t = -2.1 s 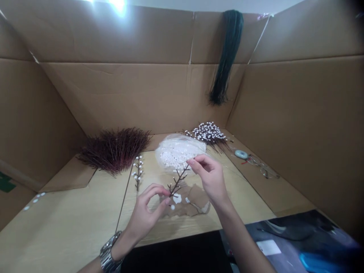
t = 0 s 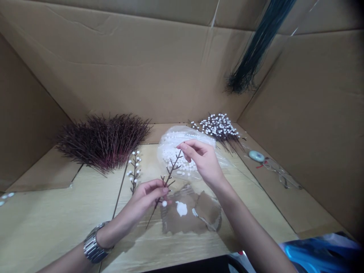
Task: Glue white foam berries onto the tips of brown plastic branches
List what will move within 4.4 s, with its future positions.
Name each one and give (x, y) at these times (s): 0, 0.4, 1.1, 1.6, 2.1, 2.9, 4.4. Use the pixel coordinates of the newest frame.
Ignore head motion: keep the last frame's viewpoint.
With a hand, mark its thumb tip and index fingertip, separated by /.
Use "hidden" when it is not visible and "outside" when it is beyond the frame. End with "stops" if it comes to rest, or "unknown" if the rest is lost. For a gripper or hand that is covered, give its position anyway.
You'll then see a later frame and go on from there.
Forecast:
brown plastic branch: (169, 176) (164, 172) (159, 170) (165, 178) (169, 184) (164, 185) (162, 184)
white foam berry: hidden hidden hidden (186, 189) (179, 197) (175, 196) (173, 195)
left hand: (170, 188)/(169, 192) (166, 185)/(167, 186) (163, 180)/(165, 181) (167, 188)/(167, 190) (171, 196)/(172, 196) (169, 194)/(169, 195) (168, 192)/(170, 192)
right hand: (181, 144)/(179, 147) (192, 164)/(188, 167) (180, 155)/(183, 156) (187, 192)/(185, 188) (179, 202)/(178, 191) (176, 203)/(176, 192) (171, 202)/(173, 191)

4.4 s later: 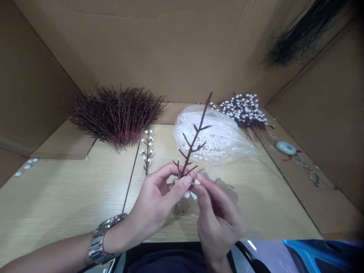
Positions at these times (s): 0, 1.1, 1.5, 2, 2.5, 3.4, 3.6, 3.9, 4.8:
brown plastic branch: (184, 168) (197, 180) (198, 180) (193, 181) (210, 189) (198, 167) (189, 162) (189, 160) (184, 177)
white foam berry: (197, 182) (204, 199) (203, 201) (198, 198) (198, 221) (175, 171) (170, 162) (170, 159) (167, 175)
left hand: (192, 178)/(193, 177) (204, 194)/(200, 195) (204, 195)/(202, 196) (200, 197)/(199, 198) (201, 221)/(199, 220) (194, 178)/(190, 177) (185, 171)/(184, 169) (181, 168)/(181, 166) (182, 190)/(177, 188)
right hand: (193, 188)/(199, 178) (198, 140)/(198, 140) (193, 139)/(194, 135) (203, 141)/(195, 143) (253, 142)/(247, 143) (225, 118)/(223, 125) (225, 118)/(223, 125) (234, 114)/(231, 121) (210, 202)/(216, 196)

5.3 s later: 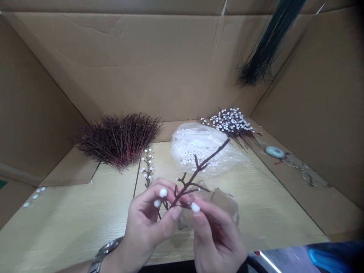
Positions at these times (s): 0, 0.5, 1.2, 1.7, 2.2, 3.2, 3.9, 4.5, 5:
brown plastic branch: (179, 196) (180, 201) (182, 200) (183, 198) (183, 194) (182, 186) (192, 197) (186, 192) (183, 185)
white foam berry: (163, 193) (164, 196) (166, 196) (168, 194) (168, 191) (169, 185) (179, 191) (176, 186) (173, 181)
white foam berry: (195, 207) (196, 211) (196, 206) (196, 204) (194, 202) (191, 196) (202, 210) (197, 201) (193, 196)
left hand: (182, 204)/(176, 207) (184, 208)/(177, 212) (184, 206)/(178, 210) (186, 206)/(180, 209) (185, 202)/(180, 206) (185, 195)/(180, 196) (192, 204)/(189, 205) (189, 199)/(185, 199) (187, 191)/(183, 195)
right hand: (192, 211)/(199, 202) (196, 215)/(201, 207) (191, 212)/(201, 204) (192, 210)/(200, 201) (190, 207)/(197, 197) (186, 202)/(192, 192) (190, 154)/(192, 153) (191, 157)/(194, 157) (195, 157)/(194, 158)

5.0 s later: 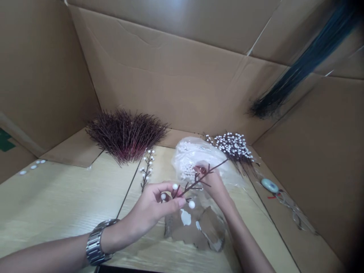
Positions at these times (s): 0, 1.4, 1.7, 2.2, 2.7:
brown plastic branch: (184, 193) (183, 207) stops
white foam berry: (175, 187) (175, 197) stops
white foam berry: (192, 205) (192, 220) stops
left hand: (187, 199)/(181, 201) (187, 214)/(180, 213) stops
right hand: (195, 169)/(194, 170) (196, 216)/(195, 209) (194, 214)/(195, 207) stops

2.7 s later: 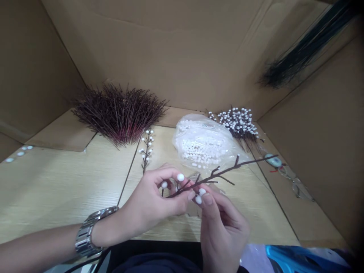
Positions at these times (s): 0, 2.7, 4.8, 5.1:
brown plastic branch: (188, 188) (233, 181) (186, 207) (186, 200)
right hand: (199, 193)/(202, 188) (271, 127)/(263, 139) unknown

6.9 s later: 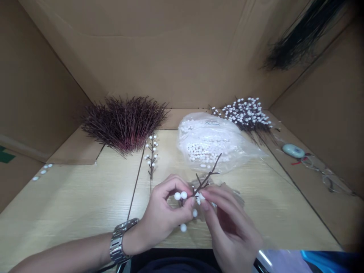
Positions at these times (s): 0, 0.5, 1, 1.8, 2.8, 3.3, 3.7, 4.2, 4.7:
brown plastic branch: (192, 196) (192, 196) (192, 196) (194, 195) (196, 198) (196, 199) (194, 201) (195, 229) (197, 231)
white foam berry: (201, 197) (201, 196) (200, 196) (203, 198) (205, 199) (205, 202) (205, 202) (204, 239) (202, 243)
white foam berry: hidden hidden hidden hidden hidden hidden hidden (212, 199) (205, 208)
left hand: (193, 199)/(190, 201) (196, 198)/(190, 201) (196, 197)/(190, 201) (200, 201)/(192, 201) (201, 201)/(195, 202) (201, 202)/(195, 201) (203, 205)/(197, 202) (203, 240)/(198, 232) (204, 242)/(195, 233)
right hand: (203, 203)/(202, 196) (202, 201)/(202, 194) (202, 199)/(200, 192) (204, 150)/(202, 152) (196, 147)/(197, 145) (192, 147)/(194, 145) (197, 149)/(192, 149) (216, 202)/(207, 202) (207, 213)/(201, 209)

